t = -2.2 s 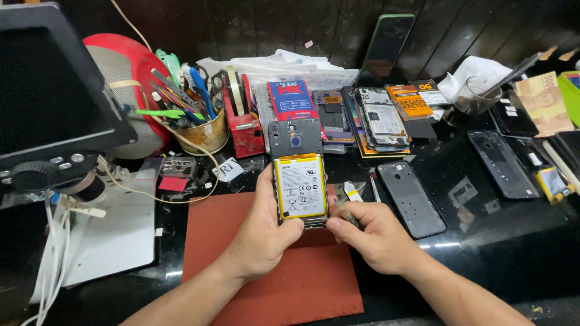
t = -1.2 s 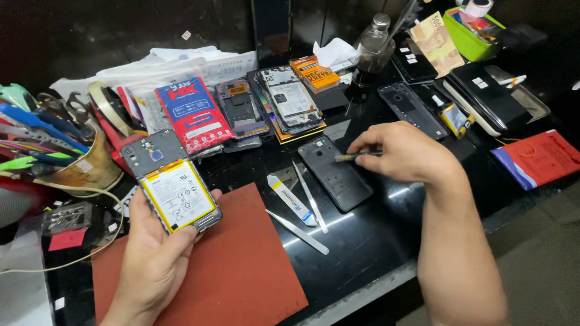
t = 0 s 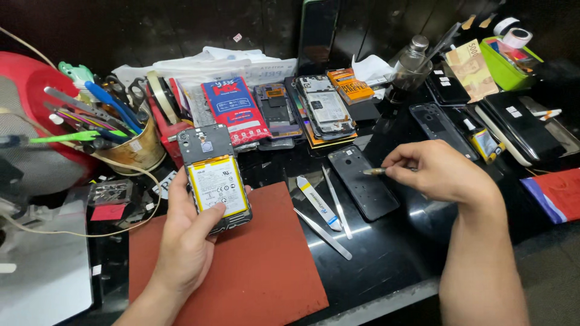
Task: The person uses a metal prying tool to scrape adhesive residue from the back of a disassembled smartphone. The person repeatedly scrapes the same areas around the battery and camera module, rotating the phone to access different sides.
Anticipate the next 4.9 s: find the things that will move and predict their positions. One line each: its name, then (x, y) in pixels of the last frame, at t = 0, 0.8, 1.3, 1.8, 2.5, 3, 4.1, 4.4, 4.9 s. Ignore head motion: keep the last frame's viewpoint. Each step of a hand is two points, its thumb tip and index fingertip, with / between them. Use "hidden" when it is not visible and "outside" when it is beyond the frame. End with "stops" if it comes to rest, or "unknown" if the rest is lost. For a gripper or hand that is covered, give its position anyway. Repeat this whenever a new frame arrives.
opened smartphone with yellow-edged battery: (214, 178) (220, 170) (222, 171) (223, 171) (227, 173) (227, 172) (245, 174) stops
metal prying tool: (382, 170) (274, 220) (268, 220) (266, 220) (270, 221) (270, 224) (271, 225) (274, 225) (278, 226)
left hand: (222, 204)/(199, 160) (238, 219)/(202, 159) (239, 220)/(203, 159) (240, 218)/(206, 161) (244, 218)/(208, 161) (244, 220)/(207, 160) (248, 227)/(225, 169) stops
right hand: (389, 172)/(384, 172) (289, 226)/(280, 222) (286, 227)/(276, 223) (288, 229)/(275, 224) (287, 227)/(278, 225) (288, 233)/(277, 227) (287, 231)/(274, 217) (287, 235)/(270, 215) (281, 237)/(267, 208)

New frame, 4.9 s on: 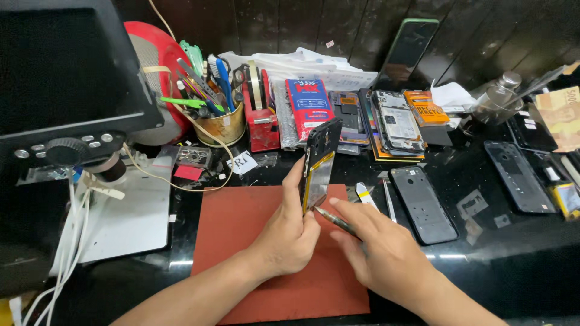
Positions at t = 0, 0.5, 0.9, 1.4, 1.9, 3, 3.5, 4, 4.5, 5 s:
opened smartphone with yellow-edged battery: (320, 166) (320, 167) (320, 167) (307, 160) (315, 164) (288, 174) (289, 175) (306, 181) stops
metal prying tool: (338, 223) (332, 218) (330, 217) (389, 194) (365, 209) (471, 248) (444, 236) (422, 232) (344, 204) (338, 210)
left hand: (310, 214)/(304, 159) (308, 216)/(306, 159) (306, 216)/(305, 158) (305, 208)/(294, 143) (314, 215)/(303, 146) (286, 183)/(279, 154) (288, 185)/(280, 155) (306, 191)/(284, 150) (313, 196)/(318, 194) (306, 191)/(316, 196)
right hand: (337, 235)/(333, 204) (346, 226)/(337, 207) (343, 229)/(335, 204) (370, 205)/(371, 198) (345, 215)/(355, 233) (471, 252)/(465, 240) (449, 246)/(441, 234) (422, 237)/(418, 222) (351, 213)/(347, 198) (349, 219)/(342, 205)

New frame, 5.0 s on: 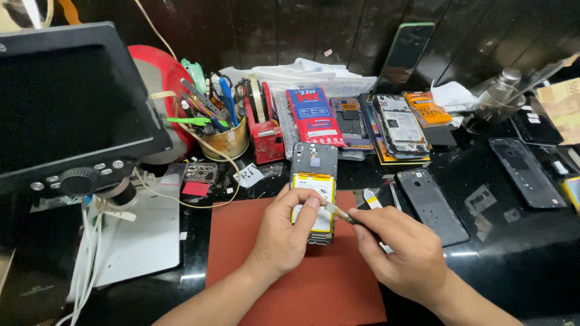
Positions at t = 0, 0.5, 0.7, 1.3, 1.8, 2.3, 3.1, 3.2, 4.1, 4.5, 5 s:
opened smartphone with yellow-edged battery: (314, 188) (313, 189) (313, 189) (294, 169) (295, 165) (294, 160) (271, 146) (275, 146) (301, 179) (298, 178) (302, 181)
metal prying tool: (347, 218) (351, 218) (351, 216) (327, 232) (323, 230) (326, 230) (312, 217) (312, 218) (345, 200) (337, 204) (336, 207)
left hand: (314, 200)/(324, 205) (318, 204)/(324, 204) (318, 203)/(325, 202) (286, 190)/(289, 150) (295, 197)/(296, 155) (296, 203)/(304, 159) (273, 188)/(284, 143) (277, 189)/(288, 146) (305, 193)/(316, 191) (310, 195)/(312, 194) (302, 191)/(314, 194)
right hand: (358, 227)/(351, 213) (361, 226)/(354, 213) (362, 226)/(353, 210) (340, 242)/(336, 236) (340, 243)/(331, 240) (341, 238)/(331, 215) (325, 222)/(314, 205) (323, 226)/(315, 201) (358, 205)/(351, 192) (347, 213)/(337, 199) (348, 212)/(337, 201)

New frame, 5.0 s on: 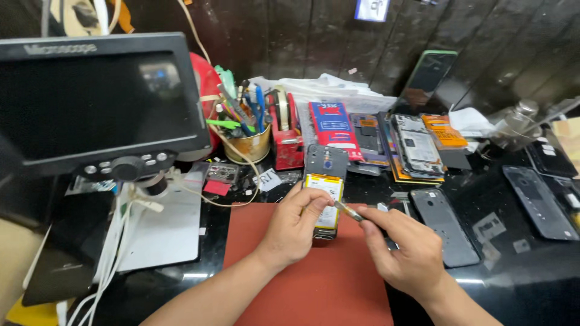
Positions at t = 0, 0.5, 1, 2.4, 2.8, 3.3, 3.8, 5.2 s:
opened smartphone with yellow-edged battery: (324, 188) (324, 187) (299, 168) (314, 163) (310, 161) (315, 159) (314, 166) (319, 191)
metal prying tool: (356, 216) (355, 219) (349, 224) (336, 233) (327, 227) (338, 235) (325, 225) (487, 258)
left hand: (324, 198)/(333, 202) (324, 199)/(332, 202) (286, 181)/(293, 150) (302, 201)/(319, 162) (299, 201)/(316, 161) (305, 203)/(323, 163) (304, 196)/(318, 157) (304, 193)/(311, 168)
right hand: (367, 222)/(357, 211) (364, 225)/(356, 213) (354, 230)/(351, 213) (335, 239)/(328, 212) (339, 237)/(330, 215) (332, 245)/(328, 211) (334, 239)/(325, 217) (482, 259)/(480, 249)

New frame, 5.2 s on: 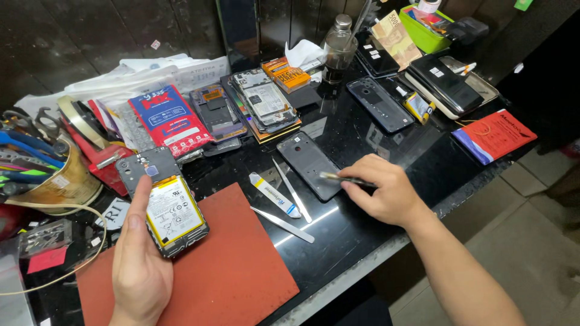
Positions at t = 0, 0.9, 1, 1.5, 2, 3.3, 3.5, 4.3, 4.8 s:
opened smartphone with yellow-edged battery: (163, 202) (162, 204) (165, 204) (163, 204) (164, 205) (174, 203) (176, 201) (172, 200) (170, 201)
metal prying tool: (346, 179) (323, 168) (322, 168) (329, 161) (338, 177) (215, 204) (210, 210) (216, 211) (217, 210)
left hand: (135, 219)/(146, 181) (134, 220)/(145, 183) (136, 220)/(147, 183) (134, 219)/(146, 182) (134, 220)/(146, 182) (181, 217)/(191, 210) (184, 216)/(191, 212) (180, 210)/(190, 205) (179, 211)/(187, 206)
right hand: (344, 183)/(339, 175) (327, 172)/(322, 165) (325, 173)/(318, 165) (332, 165)/(326, 158) (337, 180)/(333, 175) (222, 208)/(215, 199) (216, 213)/(204, 205) (224, 208)/(217, 207) (224, 208)/(218, 205)

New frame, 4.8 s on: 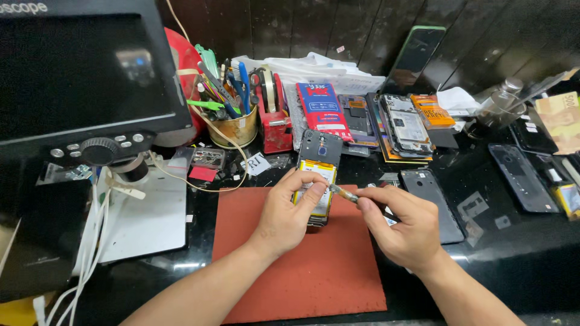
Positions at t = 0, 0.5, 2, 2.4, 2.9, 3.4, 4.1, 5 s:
opened smartphone with yellow-edged battery: (316, 174) (315, 173) (297, 158) (298, 158) (301, 161) (312, 173) stops
metal prying tool: (355, 199) (356, 199) (345, 208) (339, 207) (333, 206) (366, 199) (357, 200) (357, 201)
left hand: (321, 185)/(325, 184) (322, 185)/(327, 183) (287, 171)/(290, 137) (287, 171)/(293, 138) (288, 172)/(297, 140) (324, 192)/(329, 181) (323, 190)/(326, 195) (321, 186)/(327, 188)
right hand: (363, 200)/(358, 195) (362, 201)/(357, 194) (347, 215)/(337, 185) (345, 213)/(339, 184) (343, 212)/(339, 186) (372, 202)/(366, 193) (361, 207)/(357, 195) (363, 209)/(361, 198)

